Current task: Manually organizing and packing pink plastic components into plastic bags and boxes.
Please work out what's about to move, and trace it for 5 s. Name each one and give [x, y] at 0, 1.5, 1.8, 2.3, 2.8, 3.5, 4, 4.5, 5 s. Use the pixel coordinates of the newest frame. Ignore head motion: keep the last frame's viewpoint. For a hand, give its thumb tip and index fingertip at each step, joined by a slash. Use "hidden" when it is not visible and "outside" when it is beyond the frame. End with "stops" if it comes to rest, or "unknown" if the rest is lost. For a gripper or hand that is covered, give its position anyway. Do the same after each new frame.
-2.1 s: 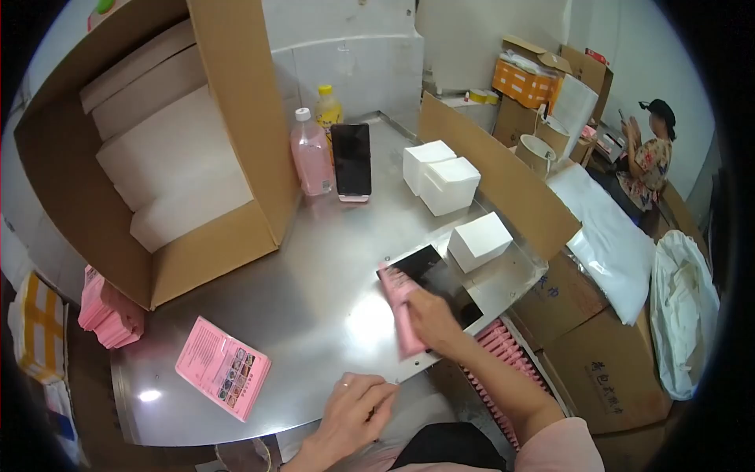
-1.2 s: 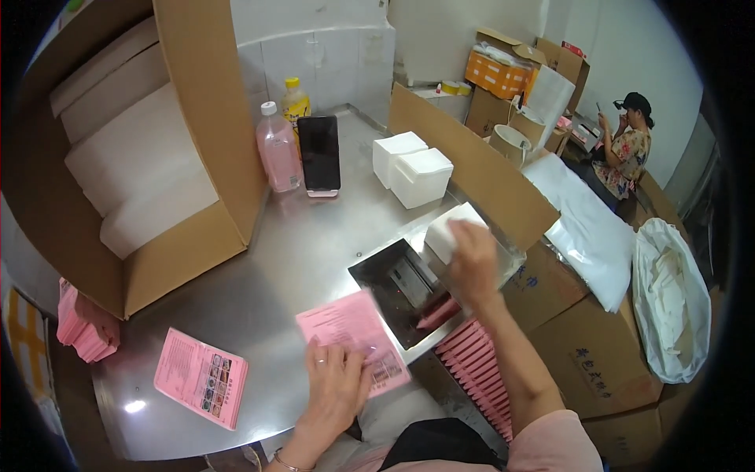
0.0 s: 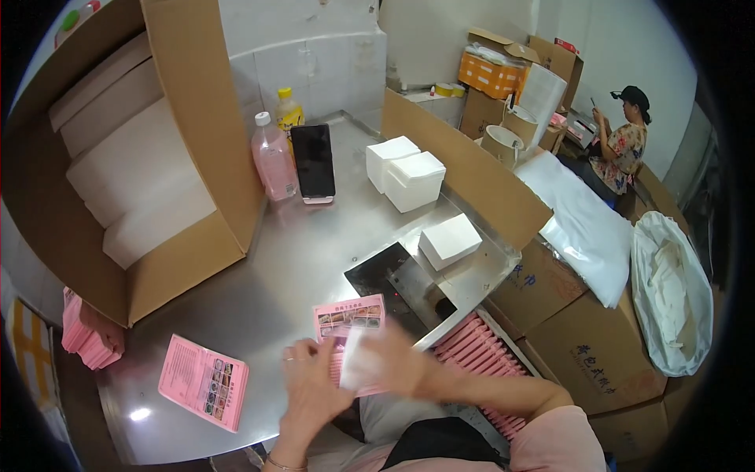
pink printed tissue pouch: [203, 381] [373, 352] [362, 326] [335, 337] [352, 338] [393, 296] [428, 290] hidden hidden
pink printed tissue pouch: hidden [218, 382] [218, 382] [218, 382] [218, 382] [218, 382] [220, 371] [350, 341] [344, 342]
left hand: [354, 377]/[342, 340] [373, 376]/[365, 355] [376, 372]/[350, 331] [361, 358]/[337, 331] [362, 357]/[341, 336] [330, 391]/[326, 360] [232, 392]/[228, 382] [362, 381]/[337, 337] [364, 363]/[332, 336]
right hand: [391, 352]/[374, 339] [435, 278]/[428, 260] [365, 337]/[357, 322] [442, 253]/[448, 252] [455, 253]/[452, 242] [396, 303]/[395, 298] [446, 252]/[450, 248] [360, 373]/[344, 358] [445, 260]/[448, 251]

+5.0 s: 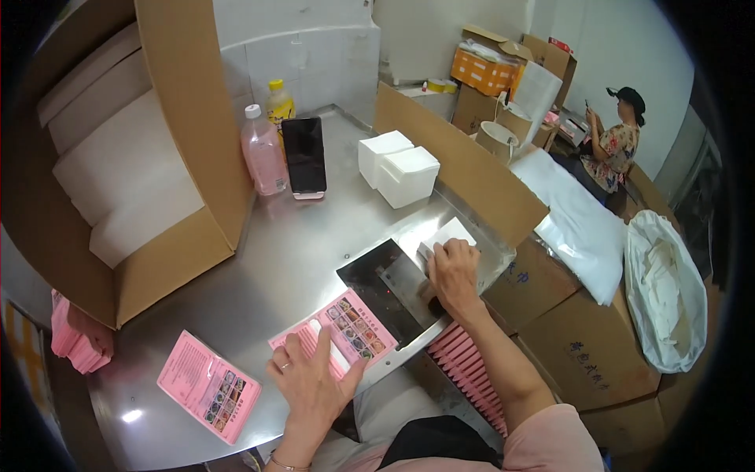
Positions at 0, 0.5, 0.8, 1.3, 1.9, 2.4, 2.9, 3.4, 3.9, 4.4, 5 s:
pink printed tissue pouch: [333, 342] [355, 349] [340, 309] [410, 289] hidden hidden hidden hidden hidden hidden hidden
pink printed tissue pouch: [209, 386] [209, 386] [209, 386] [208, 379] [321, 347] [339, 325] [313, 340] [328, 343] [333, 345] stops
short stack of white tissues: [446, 241] [446, 241] [446, 241] [446, 241] [446, 241] [446, 241] [431, 250] [401, 154] hidden hidden hidden
tall stack of white tissues: [408, 177] [408, 177] [408, 177] [408, 177] [408, 177] [408, 177] [408, 177] [408, 177] [425, 193] [440, 229] [447, 232]
tall stack of white tissues: [382, 155] [382, 155] [382, 155] [382, 155] [382, 155] [382, 155] [382, 155] [382, 155] [390, 179] [420, 203] [420, 203]
left hand: [354, 363]/[320, 337] [358, 384]/[346, 351] [353, 380]/[339, 329] [215, 405]/[205, 393] [332, 368]/[329, 355] [357, 362]/[327, 324] [339, 366]/[311, 346] [340, 364]/[320, 345] [340, 365]/[323, 349] [334, 362]/[317, 345] [339, 360]/[321, 343]
right hand: [433, 257]/[436, 248] [394, 335]/[379, 316] [343, 325]/[339, 307] [435, 260]/[440, 253] [445, 255]/[443, 239] [324, 344]/[318, 334] [427, 259]/[435, 257] [401, 172]/[409, 172] [380, 160]/[392, 173] [442, 222]/[446, 213] [448, 232]/[449, 231]

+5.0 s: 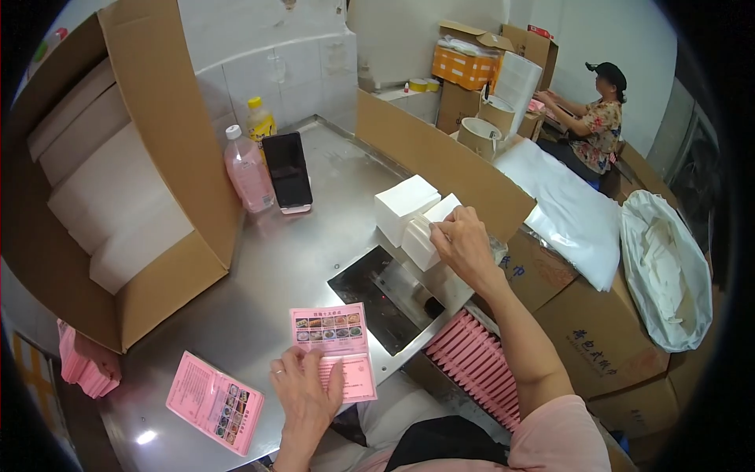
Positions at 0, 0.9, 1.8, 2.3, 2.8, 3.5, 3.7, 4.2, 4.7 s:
pink printed tissue pouch: [333, 353] [366, 308] [425, 318] hidden hidden hidden hidden hidden hidden
pink printed tissue pouch: [215, 401] [215, 401] [317, 353] [338, 340] [322, 354] [335, 347] [345, 349] [347, 350] [334, 350]
small bunch of folded white tissues: hidden hidden hidden hidden hidden hidden [440, 218] [440, 218] [343, 379]
left hand: [338, 368]/[319, 353] [333, 395]/[317, 358] [324, 384]/[326, 360] [361, 379]/[325, 341] [345, 371]/[318, 353] [357, 368]/[327, 352] [346, 367]/[333, 353] [348, 367]/[338, 351] [341, 390]/[326, 356]
right hand: [436, 234]/[437, 232] [366, 306]/[361, 294] [442, 237]/[436, 226] [345, 349]/[337, 334] [430, 248]/[436, 244] [432, 246]/[436, 238] [438, 239]/[440, 221] [437, 233]/[437, 225] [364, 386]/[344, 376]

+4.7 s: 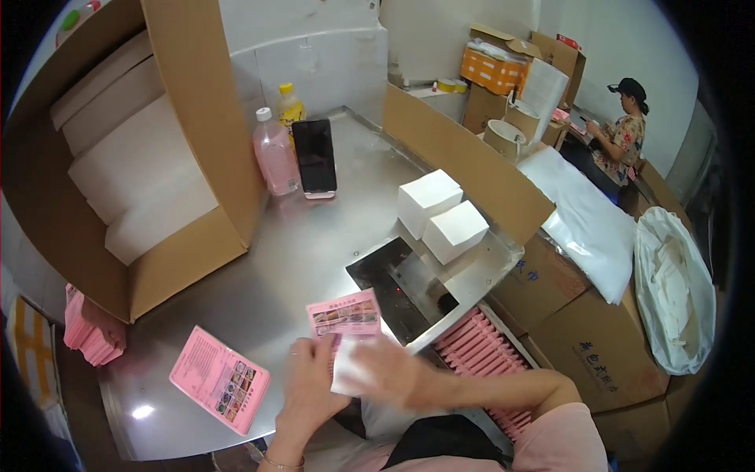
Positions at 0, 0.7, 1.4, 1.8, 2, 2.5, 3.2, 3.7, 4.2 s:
pink printed tissue pouch: [348, 335] [421, 286] hidden hidden hidden hidden hidden hidden hidden
pink printed tissue pouch: [219, 379] [220, 373] [362, 335] [350, 343] [352, 334] [363, 342] [378, 299] [428, 288] hidden
pink printed tissue pouch: hidden hidden [220, 377] [220, 377] [220, 377] [220, 377] [220, 377] [225, 374] [333, 343]
small bunch of folded white tissues: hidden hidden [356, 373] [347, 341] [349, 338] hidden hidden hidden hidden
left hand: [349, 377]/[338, 341] [229, 399]/[213, 386] [364, 382]/[345, 348] [360, 371]/[343, 340] [366, 362]/[345, 334] [372, 360]/[353, 341] [329, 390]/[327, 352] [231, 398]/[226, 387] [344, 365]/[337, 361]
right hand: [373, 375]/[355, 362] [443, 244]/[444, 241] [380, 387]/[368, 374] [398, 311]/[394, 295] [449, 244]/[454, 243] [458, 242]/[454, 231] [379, 295]/[374, 284] [451, 243]/[454, 239] [458, 241]/[454, 232]

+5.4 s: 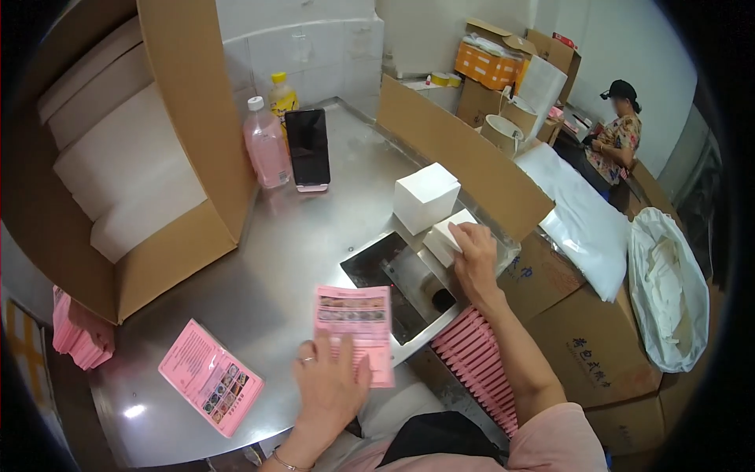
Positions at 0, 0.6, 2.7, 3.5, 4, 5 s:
pink printed tissue pouch: [354, 336] [381, 288] hidden hidden hidden hidden
pink printed tissue pouch: [211, 376] [211, 376] [306, 344] [341, 337] [324, 307] [430, 306]
pink printed tissue pouch: hidden hidden [211, 376] [211, 376] [211, 376] [304, 345]
left hand: [361, 364]/[334, 339] [321, 387]/[321, 355] [332, 361]/[305, 330] [345, 360]/[329, 336] [347, 374]/[329, 326] [297, 372]/[302, 365]
right hand: [455, 247]/[450, 232] [380, 292]/[380, 286] [343, 343]/[336, 328] [450, 257]/[447, 235] [334, 316]/[328, 308] [448, 251]/[451, 252]

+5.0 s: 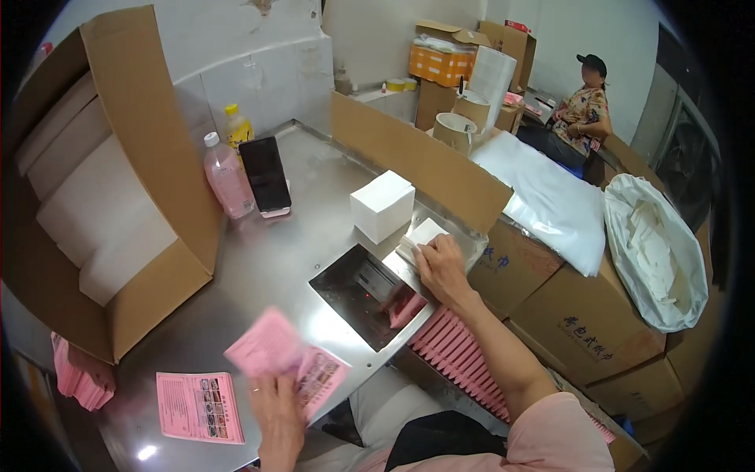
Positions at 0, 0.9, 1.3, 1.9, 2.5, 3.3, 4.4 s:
pink printed tissue pouch: [287, 363] [321, 352] [319, 350] [321, 361] [316, 359] [323, 322] hidden
pink printed tissue pouch: [199, 407] [199, 407] [199, 407] [199, 407] [199, 407] [199, 407] [149, 388]
tall stack of white tissues: [421, 242] [421, 242] [418, 252] [408, 159] [375, 189] hidden hidden
tall stack of white tissues: [382, 205] [382, 205] [382, 205] [382, 205] [382, 205] [382, 205] [410, 239]
left hand: [285, 390]/[288, 382] [343, 376]/[300, 342] [337, 372]/[305, 348] [332, 377]/[306, 367] [326, 371]/[300, 360] [325, 383]/[304, 341] [199, 413]/[191, 406]
right hand: [417, 254]/[421, 254] [321, 371]/[317, 357] [403, 283]/[411, 263] [400, 184]/[401, 180] [373, 207]/[375, 204] [325, 325]/[315, 307] [406, 236]/[406, 221]

